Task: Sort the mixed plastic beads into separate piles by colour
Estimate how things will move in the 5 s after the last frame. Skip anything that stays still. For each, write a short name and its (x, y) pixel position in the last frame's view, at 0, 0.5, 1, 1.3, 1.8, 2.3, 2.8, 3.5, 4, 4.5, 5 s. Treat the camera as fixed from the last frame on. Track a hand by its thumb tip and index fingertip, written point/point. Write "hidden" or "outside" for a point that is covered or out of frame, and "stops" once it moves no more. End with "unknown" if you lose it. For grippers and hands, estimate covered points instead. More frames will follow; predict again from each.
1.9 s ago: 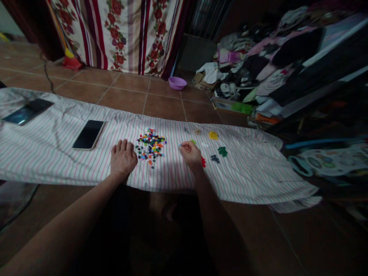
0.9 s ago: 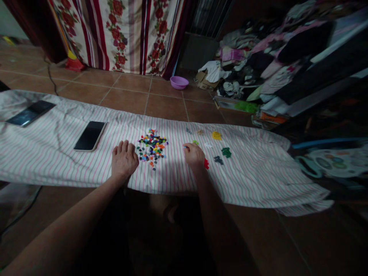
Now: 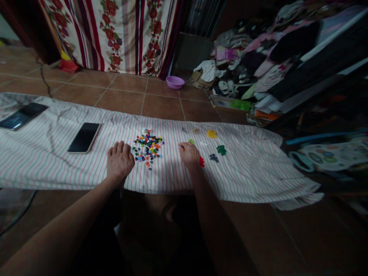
light blue bead: hidden hidden hidden hidden hidden hidden (159, 155) (165, 156) (179, 147) (183, 144) (182, 146)
right hand: (181, 148)/(178, 147) (183, 148)/(180, 147) (191, 146)/(188, 146) (196, 152)/(194, 153) (194, 157)/(192, 157) (185, 151)/(182, 152) (160, 157)/(159, 157) (169, 160)/(166, 160) (181, 151)/(179, 149) (186, 146)/(182, 144) (186, 149)/(181, 146)

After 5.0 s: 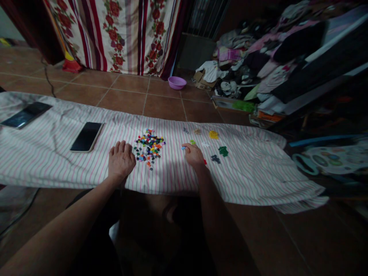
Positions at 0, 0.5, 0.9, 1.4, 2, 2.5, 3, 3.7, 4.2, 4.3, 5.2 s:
yellow bead: hidden hidden hidden hidden hidden hidden hidden (159, 138) (162, 138) (162, 138) (177, 140)
right hand: (188, 149)/(182, 147) (182, 149)/(181, 148) (183, 150)/(181, 149) (184, 143)/(180, 141) (164, 145)/(156, 140) (166, 142)/(159, 141) (165, 140)/(159, 138) (162, 140)/(158, 138) (162, 139)/(160, 139) (163, 139)/(160, 139) (178, 141)/(177, 141)

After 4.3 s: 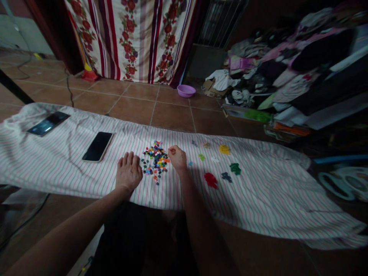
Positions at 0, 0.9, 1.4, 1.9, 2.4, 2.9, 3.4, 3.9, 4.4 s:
yellow bead: (169, 150) (185, 154) (207, 159) (227, 156) (234, 153) (230, 150) hidden hidden hidden
right hand: (170, 151)/(168, 151) (186, 155)/(184, 154) (209, 160)/(207, 158) (229, 158)/(228, 156) (236, 156)/(234, 154) (232, 153)/(229, 151) (225, 149)/(222, 146) (170, 147)/(164, 146) (154, 149)/(151, 150)

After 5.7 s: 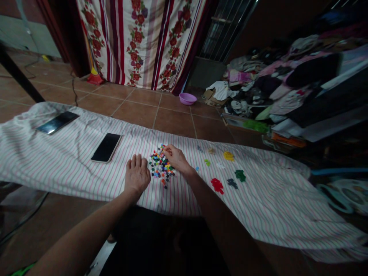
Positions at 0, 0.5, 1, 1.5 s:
yellow bead: (164, 149) (172, 151) (197, 149) (224, 156)
right hand: (164, 152)/(163, 152) (173, 154)/(171, 152) (198, 151)/(197, 149) (226, 160)/(224, 158)

